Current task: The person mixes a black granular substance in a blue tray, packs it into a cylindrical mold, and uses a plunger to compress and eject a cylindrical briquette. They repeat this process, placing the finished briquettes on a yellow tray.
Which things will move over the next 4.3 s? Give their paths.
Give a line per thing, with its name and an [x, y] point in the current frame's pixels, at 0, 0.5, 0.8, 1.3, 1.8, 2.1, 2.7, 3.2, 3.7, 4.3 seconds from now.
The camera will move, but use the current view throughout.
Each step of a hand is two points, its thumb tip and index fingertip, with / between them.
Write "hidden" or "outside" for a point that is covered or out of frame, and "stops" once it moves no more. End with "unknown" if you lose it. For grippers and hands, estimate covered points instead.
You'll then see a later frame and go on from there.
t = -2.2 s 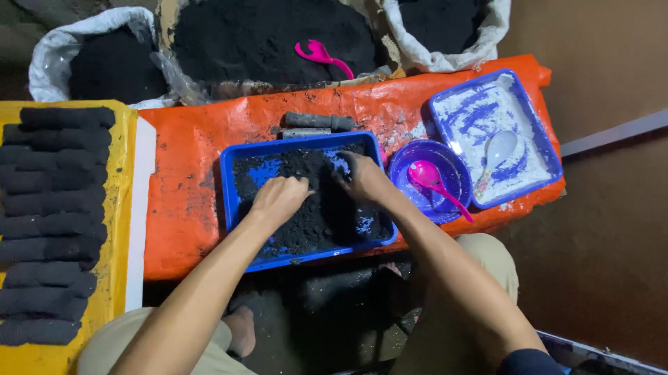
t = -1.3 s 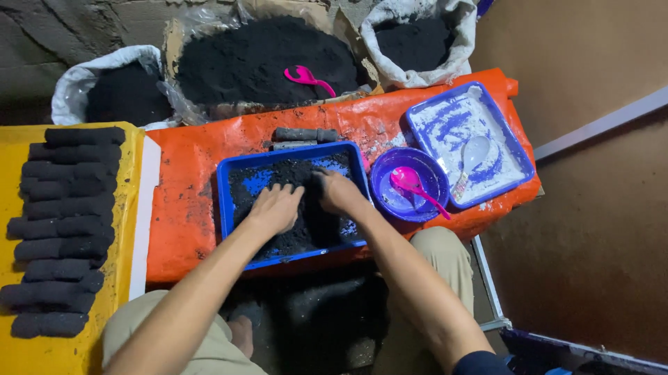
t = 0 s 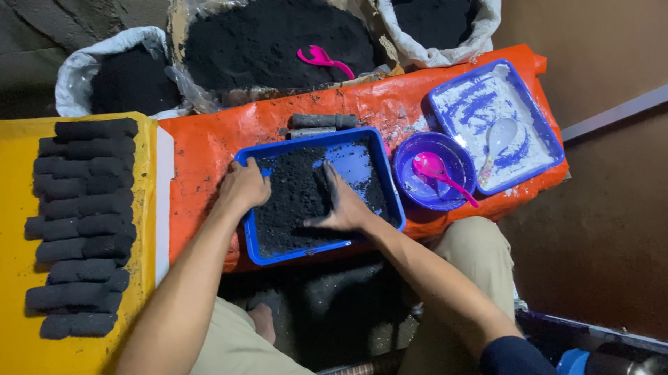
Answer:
black granular mixture: [294, 200] [298, 207] [298, 206] [300, 206] [301, 205] [300, 205] [299, 205] [312, 201] [296, 202] [313, 199]
left hand: [267, 178]/[249, 161] [275, 183]/[265, 170] [263, 188]/[260, 181] [261, 195]/[260, 189] [259, 197]/[260, 194] [263, 198]/[261, 195] [287, 179]/[272, 161] [315, 189]/[296, 174] [292, 177]/[284, 159] [306, 180]/[283, 163]
right hand: [303, 227]/[323, 162] [300, 186]/[302, 180] [296, 181]/[291, 163] [287, 172]/[294, 156] [300, 173]/[298, 167] [301, 182]/[293, 157] [302, 191]/[303, 184] [333, 235]/[330, 181] [303, 204]/[300, 186] [322, 207]/[352, 157]

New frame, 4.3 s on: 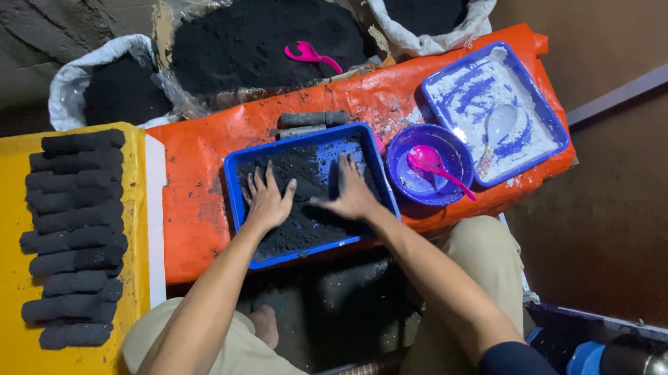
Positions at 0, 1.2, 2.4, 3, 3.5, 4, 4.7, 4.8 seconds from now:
black granular mixture: [301, 200] [294, 206] [289, 206] [286, 204] [281, 205] [288, 203] [285, 195] [285, 194]
left hand: [293, 181]/[270, 164] [273, 164]/[268, 171] [268, 167]/[263, 157] [276, 190]/[262, 170] [273, 183]/[265, 174] [283, 223]/[273, 187] [304, 207]/[282, 187] [298, 207]/[281, 186]
right hand: [308, 209]/[339, 155] [299, 190]/[294, 174] [288, 182]/[288, 166] [285, 232]/[280, 167] [288, 197]/[287, 180] [298, 198]/[290, 174] [311, 237]/[298, 187] [305, 224]/[295, 185]

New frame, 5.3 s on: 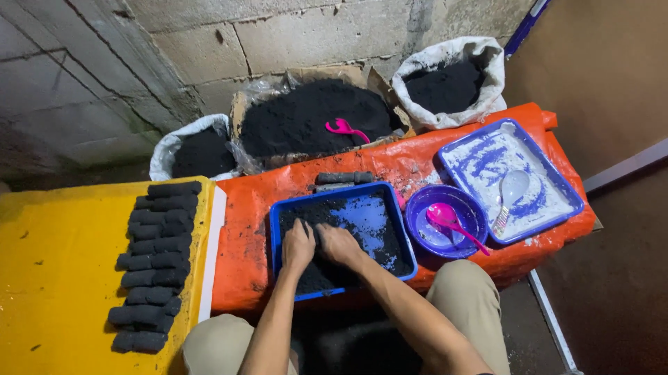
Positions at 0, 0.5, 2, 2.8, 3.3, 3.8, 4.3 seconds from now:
left hand: [305, 224]/[304, 227] [302, 221]/[295, 217] [311, 219]/[301, 214] [315, 226]/[305, 216] [313, 226]/[301, 231] [306, 234]/[301, 224] [327, 266]/[304, 226]
right hand: [319, 246]/[318, 232] [320, 233]/[322, 226] [326, 236]/[327, 230] [328, 247]/[332, 244] [339, 236]/[342, 234] [313, 230]/[310, 216] [332, 236]/[332, 229]

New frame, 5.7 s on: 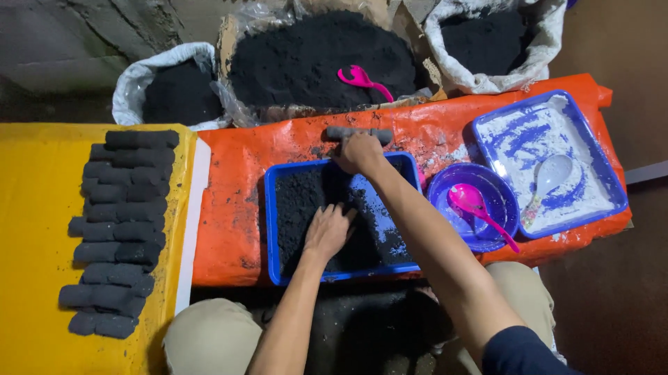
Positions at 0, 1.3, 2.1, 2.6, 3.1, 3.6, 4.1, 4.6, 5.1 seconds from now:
metal tube mold: hidden [401, 184] [377, 188] [376, 192] [384, 190] stops
black granular mixture: [311, 217] [340, 233] [342, 242] [342, 242] [339, 236] [336, 232] [318, 226] [316, 224] [322, 222]
left hand: [353, 226]/[351, 215] [340, 220]/[326, 196] [357, 204]/[359, 181] [356, 188]/[354, 168] [352, 204]/[353, 191] [330, 222]/[327, 206] [309, 207]/[297, 189] [307, 228]/[297, 205] [329, 251]/[308, 201]
right hand: [341, 141]/[350, 143] [398, 196]/[412, 169] [381, 197]/[388, 175] [385, 210]/[383, 178] [382, 202]/[385, 183] [378, 205]/[397, 189] [309, 249]/[326, 190] [322, 225]/[325, 211] [332, 219]/[334, 209]

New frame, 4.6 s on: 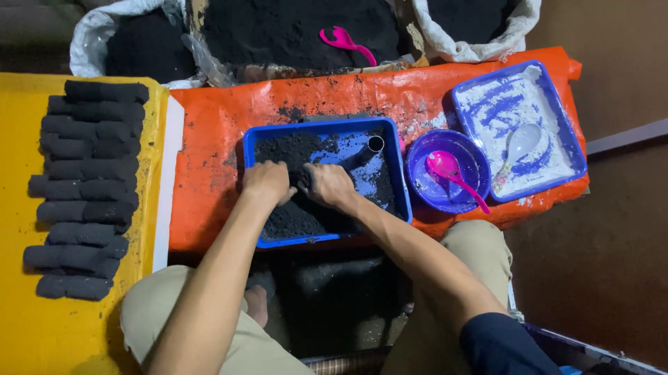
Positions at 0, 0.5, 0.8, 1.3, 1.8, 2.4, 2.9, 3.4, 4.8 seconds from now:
black granular mixture: [299, 187] [305, 184] [310, 184] [309, 181] [308, 186] [307, 186] [303, 184] [297, 184] [322, 186]
left hand: [290, 190]/[279, 168] [313, 211]/[292, 161] [302, 195]/[298, 175] [288, 172]/[284, 148] [300, 155]/[291, 179] [298, 167]/[291, 171] [289, 187]/[273, 160] [277, 193]/[274, 174] [320, 183]/[308, 162]
right hand: [305, 189]/[307, 176] [315, 181]/[317, 172] [321, 180]/[322, 163] [329, 209]/[332, 158] [331, 178]/[324, 170] [322, 180]/[318, 166] [306, 195]/[315, 151] [309, 189]/[304, 172] [357, 209]/[363, 177]

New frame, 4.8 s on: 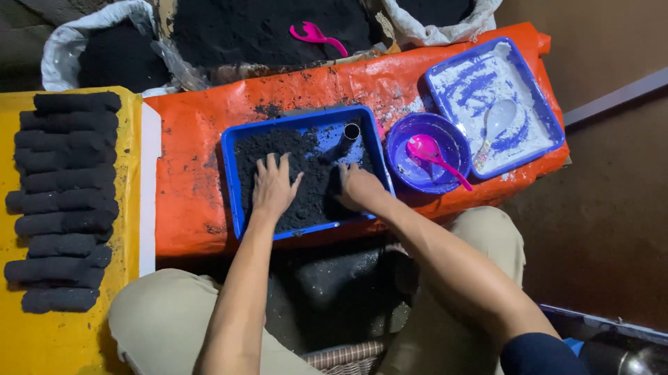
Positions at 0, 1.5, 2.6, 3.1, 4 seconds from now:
black granular mixture: [303, 179] [294, 179] [285, 184] [289, 175] [286, 178]
left hand: [300, 176]/[286, 156] [290, 152]/[290, 153] [265, 177]/[266, 146] [275, 141]/[264, 149] [256, 161]/[265, 145]
right hand: [340, 199]/[344, 166] [286, 168]/[286, 150] [298, 177]/[293, 158] [309, 159]/[307, 147] [303, 162]/[302, 146]

